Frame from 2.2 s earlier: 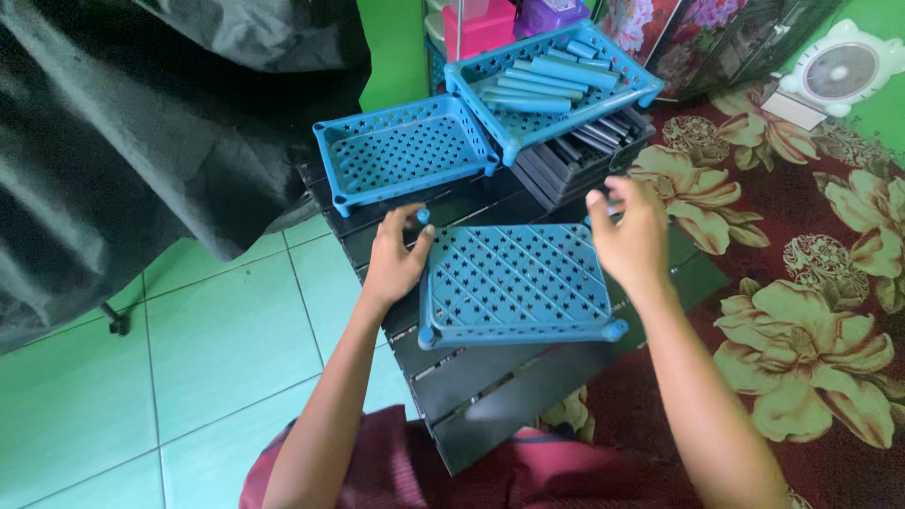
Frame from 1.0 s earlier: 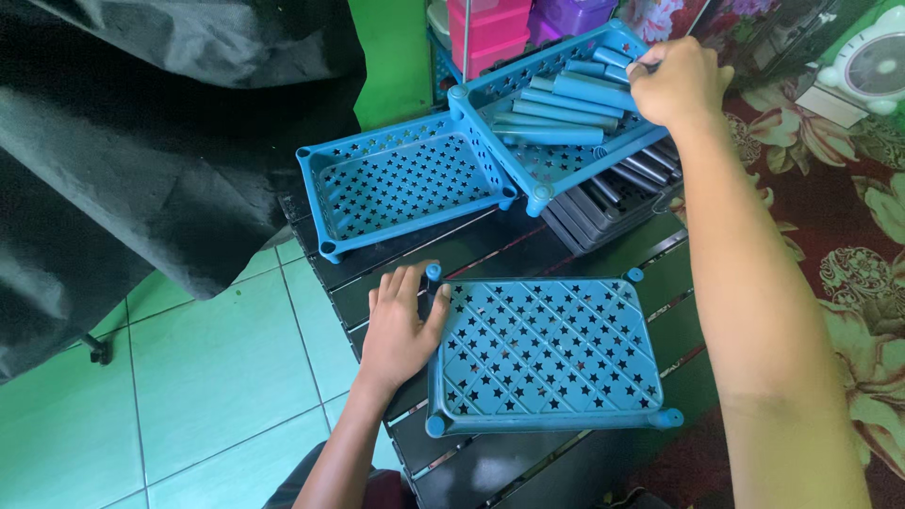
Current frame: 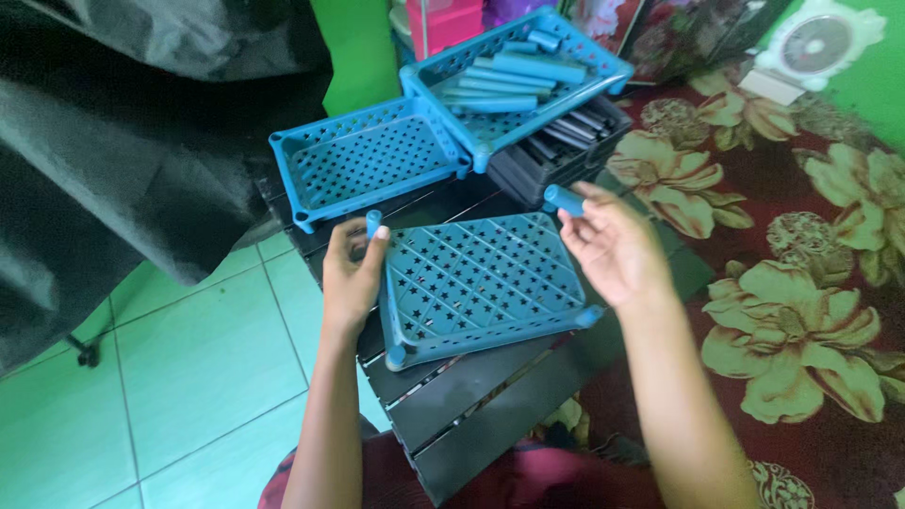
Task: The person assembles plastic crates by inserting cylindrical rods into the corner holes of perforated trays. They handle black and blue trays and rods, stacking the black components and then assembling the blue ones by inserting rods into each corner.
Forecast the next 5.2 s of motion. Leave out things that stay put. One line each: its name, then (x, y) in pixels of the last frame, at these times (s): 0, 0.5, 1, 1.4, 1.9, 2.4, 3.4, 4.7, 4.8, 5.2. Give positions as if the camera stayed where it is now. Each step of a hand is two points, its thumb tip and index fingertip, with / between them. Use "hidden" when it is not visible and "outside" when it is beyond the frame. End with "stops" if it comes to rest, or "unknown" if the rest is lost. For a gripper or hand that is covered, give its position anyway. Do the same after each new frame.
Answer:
blue perforated tray: (481, 283) (459, 290) (448, 279) (442, 237) (421, 258) (424, 221) (434, 223) (448, 222) stops
short blue rod: (564, 199) (545, 232) (535, 239) (510, 246) (533, 237) (539, 192) (531, 202) stops
left hand: (384, 231)/(372, 223) (346, 243)/(355, 231) (294, 347)/(325, 231) (440, 336)/(432, 241) (378, 234)/(415, 198) (426, 174)/(451, 177) (454, 178)/(473, 182) stops
right hand: (593, 207)/(582, 193) (575, 223)/(564, 233) (553, 244)/(545, 237) (524, 254)/(510, 231) (545, 244)/(546, 205) (554, 200)/(568, 156) (548, 195)/(537, 196) (545, 207)/(528, 200) (540, 226)/(537, 209) (540, 222)/(536, 202)

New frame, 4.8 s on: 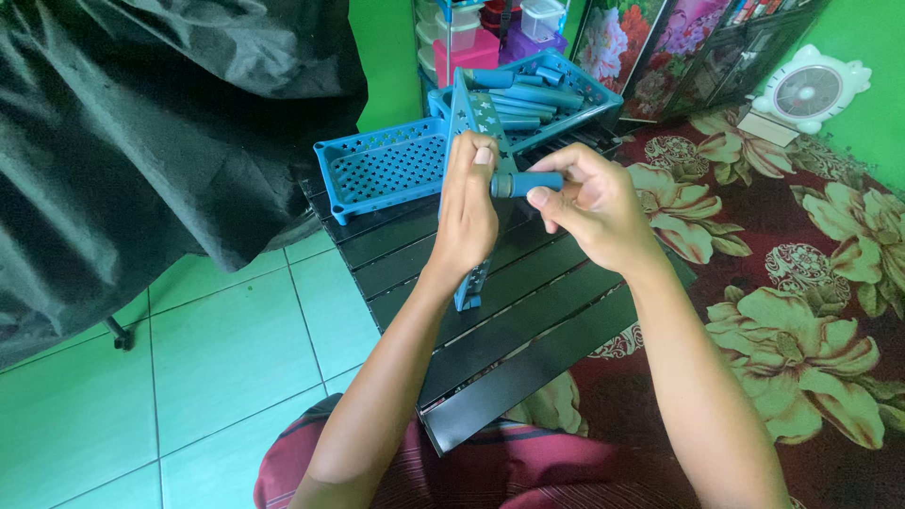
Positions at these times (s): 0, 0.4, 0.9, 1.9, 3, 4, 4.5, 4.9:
blue perforated tray: (472, 187) (472, 187) (475, 188) (478, 187) (492, 201) stops
short blue rod: (537, 184) (538, 183) (536, 186) (537, 185) (523, 192) (522, 195) (516, 197) (512, 199)
left hand: (480, 155)/(494, 162) (483, 154)/(494, 161) (485, 155)/(496, 159) (482, 147)/(495, 164) (505, 139)/(512, 139) (493, 130)/(502, 147) (496, 129)/(503, 149) (498, 130)/(512, 143)
right hand: (539, 193)/(538, 184) (539, 192)/(538, 180) (541, 181)/(532, 182) (534, 199)/(534, 178) (537, 151)/(541, 204) (533, 148)/(538, 207) (534, 172)/(544, 196) (528, 154)/(536, 205)

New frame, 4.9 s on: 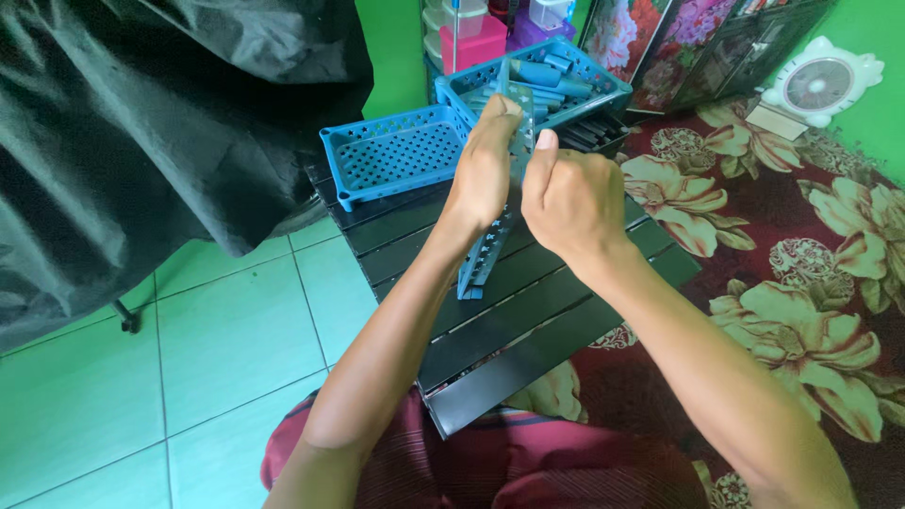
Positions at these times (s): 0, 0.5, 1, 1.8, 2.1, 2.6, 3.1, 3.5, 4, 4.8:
blue perforated tray: (503, 191) (487, 201) (481, 244) (495, 251) (494, 251) (492, 243) stops
short blue rod: (518, 186) (513, 188) (432, 257) (409, 278) (407, 285) (403, 268) stops
left hand: (506, 115)/(519, 129) (493, 116)/(492, 131) (401, 197)/(403, 205) (420, 243)/(412, 234) (422, 226)/(410, 216) (513, 240)/(496, 213) stops
right hand: (536, 139)/(543, 191) (571, 134)/(537, 211) (554, 232)/(570, 240) (563, 248)/(571, 227) (574, 235)/(576, 223) (579, 161)/(578, 156) (580, 62)/(580, 60) (545, 47)/(541, 47) (543, 60)/(543, 53) (536, 63)/(541, 61)

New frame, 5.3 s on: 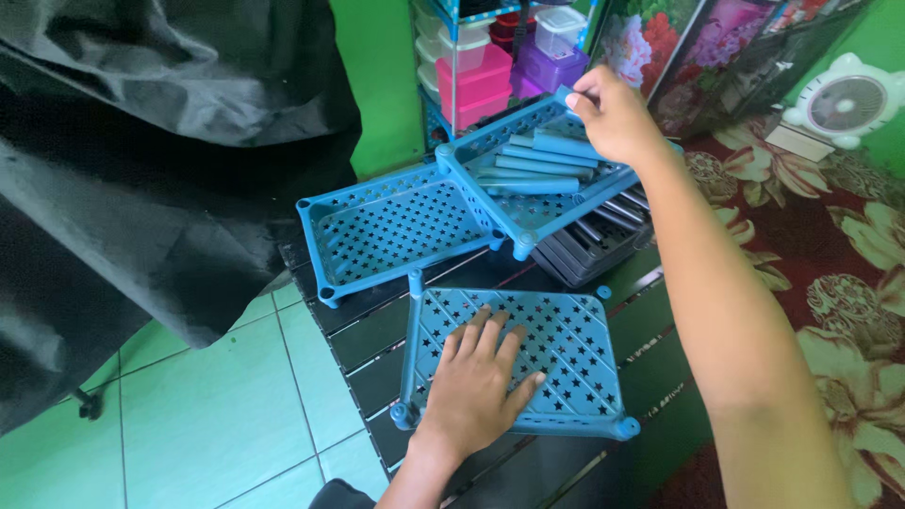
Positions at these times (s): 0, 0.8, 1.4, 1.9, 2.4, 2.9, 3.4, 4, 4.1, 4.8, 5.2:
blue perforated tray: (512, 359) (512, 359) (485, 380) (482, 366) (481, 389) (522, 340) (507, 343) (500, 337) (500, 332) (506, 335) (508, 336)
short blue rod: (399, 413) (399, 413) (361, 419) (365, 410) (334, 373) (430, 437) outside outside outside stops
short blue rod: (568, 98) (629, 338) (623, 328) (613, 325) (668, 352) (777, 353) (739, 317) (621, 247) (600, 236) (559, 213) (558, 212)
left hand: (540, 375)/(518, 328) (526, 388)/(516, 350) (502, 409)/(496, 372) (422, 429)/(369, 357) (362, 390)/(346, 361) (391, 312)/(415, 334) (424, 292)/(406, 270) (496, 219)/(509, 194) (498, 224)/(511, 207) (502, 230)/(524, 205) (508, 233)/(526, 208)
right hand: (566, 99)/(576, 91) (628, 351)/(632, 329) (628, 340)/(632, 316) (621, 335)/(630, 316) (690, 369)/(681, 342) (883, 410)/(798, 347) (825, 372)/(753, 302) (654, 251)/(649, 237) (627, 247)/(629, 224) (578, 235)/(574, 204) (574, 227)/(571, 223)

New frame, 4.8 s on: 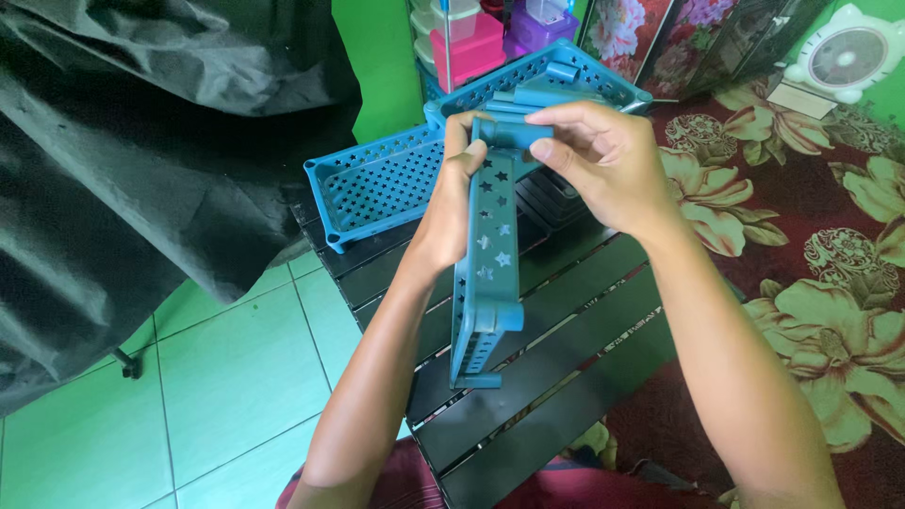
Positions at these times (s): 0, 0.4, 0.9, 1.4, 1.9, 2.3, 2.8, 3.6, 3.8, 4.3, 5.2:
right hand: (537, 149)/(534, 122) (534, 143)/(535, 144) (532, 132)/(533, 139) (537, 137)/(532, 138) (533, 139)/(535, 146) (535, 136)/(532, 146) (538, 139)/(535, 139) (535, 148)/(535, 134) (537, 133)/(527, 138) (523, 160)/(523, 125) (514, 150)/(518, 131)

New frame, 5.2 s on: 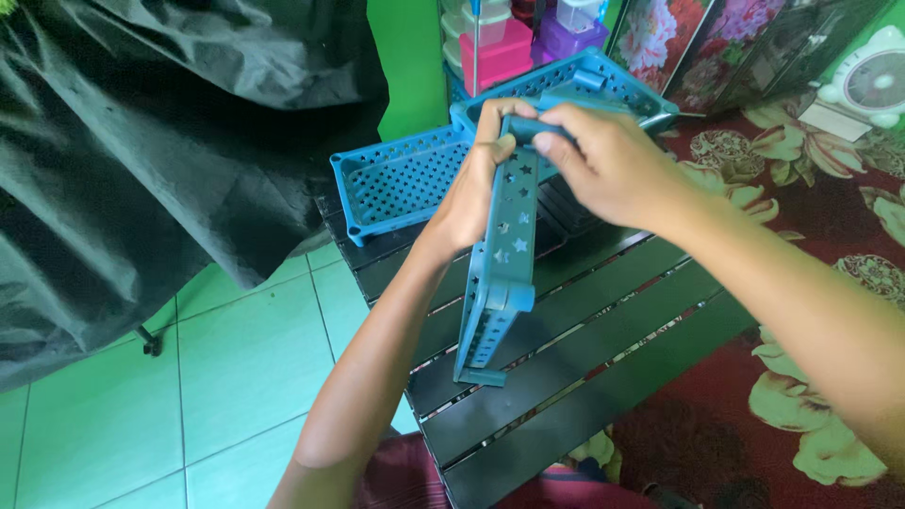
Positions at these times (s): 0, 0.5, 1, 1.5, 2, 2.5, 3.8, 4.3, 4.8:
blue perforated tray: (502, 247) (503, 246) (507, 243) (507, 253) (506, 248) (506, 255) (507, 263) (509, 276) (509, 273)
short blue rod: (486, 378) (500, 375) (495, 341) (513, 416) (504, 388) (483, 416) (478, 415) (514, 505) (505, 419)
short blue rod: (537, 131) (541, 132) (542, 127) (555, 139) (542, 132) (542, 132) (538, 138) (555, 150) (551, 147)
left hand: (503, 142)/(529, 120) (502, 141)/(523, 122) (506, 140)/(525, 120) (505, 141)/(526, 116) (501, 143)/(522, 120) (508, 138)/(524, 114) (515, 148)/(535, 119) (489, 135)/(505, 101) (487, 289)/(459, 244)
right hand: (535, 144)/(540, 126) (553, 150)/(559, 118) (544, 151)/(549, 127) (552, 161)/(560, 124) (547, 155)/(552, 120) (549, 144)/(542, 120) (560, 131)/(542, 133) (608, 244)/(565, 228) (577, 286)/(582, 211)

